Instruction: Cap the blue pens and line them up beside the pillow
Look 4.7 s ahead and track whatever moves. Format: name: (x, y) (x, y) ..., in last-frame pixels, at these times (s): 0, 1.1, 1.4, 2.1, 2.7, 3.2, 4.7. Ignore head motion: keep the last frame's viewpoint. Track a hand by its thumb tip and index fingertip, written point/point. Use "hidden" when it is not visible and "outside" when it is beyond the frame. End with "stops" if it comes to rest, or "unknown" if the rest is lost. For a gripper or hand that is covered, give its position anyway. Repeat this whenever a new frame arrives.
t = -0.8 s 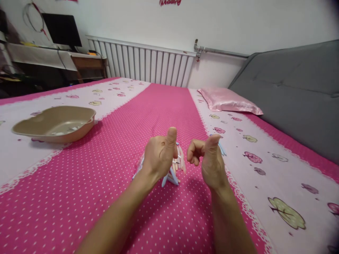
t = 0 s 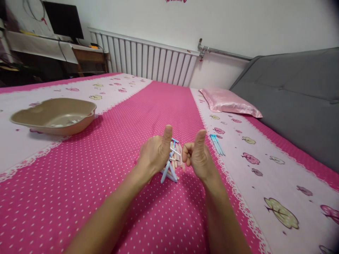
short blue pen cap: (175, 140) (175, 140) (175, 140) (176, 138) (180, 144) (185, 156) hidden
left hand: (168, 127)/(167, 160) (150, 155)/(153, 153) (149, 155)/(153, 152) (149, 158)/(154, 153) (151, 162)/(152, 158) (150, 162)/(151, 159) (169, 152)/(171, 145)
right hand: (204, 131)/(184, 162) (182, 152)/(177, 150) (179, 145)/(178, 141) (178, 145)/(176, 142) (185, 143)/(187, 145) (188, 151)/(191, 156) (165, 146)/(166, 131)

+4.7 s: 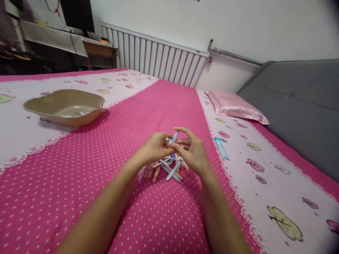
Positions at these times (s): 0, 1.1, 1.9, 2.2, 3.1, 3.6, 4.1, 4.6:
translucent blue pen grip section: (174, 139) (161, 131) (164, 134) (164, 134) (161, 129) (154, 125) (154, 125) (175, 143)
thin white pen refill: hidden (181, 138) (187, 133) (184, 133) (166, 122) (158, 115) (156, 115) (182, 135)
light blue pen barrel with darker end: hidden hidden hidden hidden hidden hidden (162, 147) (198, 128)
left hand: (175, 150)/(177, 144) (160, 136)/(162, 137) (158, 137)/(162, 140) (160, 138)/(165, 139) (161, 138)/(165, 138) (155, 133)/(158, 130) (157, 135)/(158, 133) (176, 151)/(174, 153)
right hand: (173, 144)/(174, 129) (192, 138)/(191, 137) (203, 132)/(201, 131) (199, 133)/(198, 131) (171, 143)/(167, 128) (156, 155)/(152, 153) (166, 145)/(163, 142) (196, 129)/(195, 127)

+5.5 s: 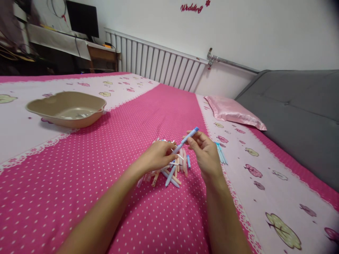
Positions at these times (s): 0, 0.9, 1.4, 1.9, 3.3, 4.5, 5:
translucent blue pen grip section: (177, 148) (177, 148) (179, 151) (179, 151) (181, 154) stops
left hand: (178, 156)/(177, 159) (178, 155)/(175, 159) (184, 161)/(184, 166) (185, 161)/(185, 167) (187, 164)/(186, 169) stops
right hand: (189, 137)/(187, 134) (185, 139)/(184, 134) (184, 140)/(184, 134) (183, 142)/(185, 136) (182, 143)/(184, 135) (184, 144)/(185, 134) (189, 138)/(182, 129)

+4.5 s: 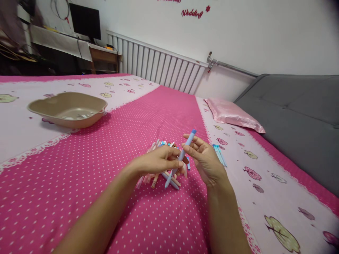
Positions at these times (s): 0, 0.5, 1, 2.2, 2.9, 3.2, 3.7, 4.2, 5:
translucent blue pen grip section: (182, 156) (181, 156) (181, 154) (179, 158) (177, 159) (170, 149) (169, 146) (188, 138) (200, 140)
light blue pen barrel with darker end: (190, 140) (188, 140) (188, 138) (189, 139) (186, 137) (170, 125) (164, 122) (187, 119) (204, 128)
left hand: (186, 167)/(186, 171) (186, 164)/(186, 171) (187, 164)/(189, 169) (187, 153)/(187, 162) (187, 154)/(184, 156) (179, 139)/(174, 141) (176, 134)/(169, 137) (184, 143)/(181, 142) (198, 184)/(199, 184)
right hand: (184, 146)/(186, 136) (189, 140)/(182, 131) (184, 145)/(182, 136) (182, 146)/(181, 138) (181, 144)/(179, 136) (178, 147)/(178, 138) (168, 153)/(172, 149) (185, 142)/(188, 140) (196, 144)/(199, 143)

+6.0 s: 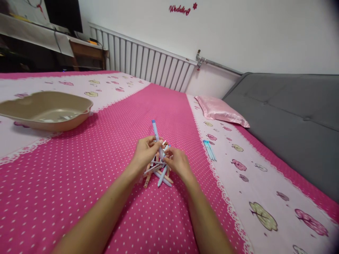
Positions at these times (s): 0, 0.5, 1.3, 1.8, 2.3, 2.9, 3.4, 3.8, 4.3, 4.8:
translucent blue pen grip section: (160, 147) (163, 151) (180, 159) (180, 158) (179, 158) (175, 155) (157, 139) (163, 138) (210, 134) (225, 149)
light blue pen barrel with darker end: (156, 131) (162, 135) (185, 146) (184, 145) (182, 146) (178, 142) (154, 126) (160, 124) (216, 123) (230, 139)
small dark blue pen topper: hidden hidden (190, 135) (187, 137) (185, 138) (181, 133) (152, 116) (158, 114) (221, 113) (233, 132)
left hand: (165, 140)/(164, 142) (169, 146)/(169, 147) (186, 165)/(185, 167) (185, 163)/(185, 164) (186, 163)/(184, 165) (182, 158)/(180, 159) (164, 140)/(161, 142) (167, 142)/(161, 136) (202, 213)/(202, 193) (204, 214)/(200, 192)
right hand: (164, 159)/(164, 154) (168, 152)/(164, 150) (192, 135)/(192, 132) (188, 136)/(189, 134) (187, 137)/(187, 135) (189, 134)/(191, 129) (158, 159)/(162, 151) (163, 148)/(165, 148) (207, 139)/(209, 138) (224, 153)/(226, 152)

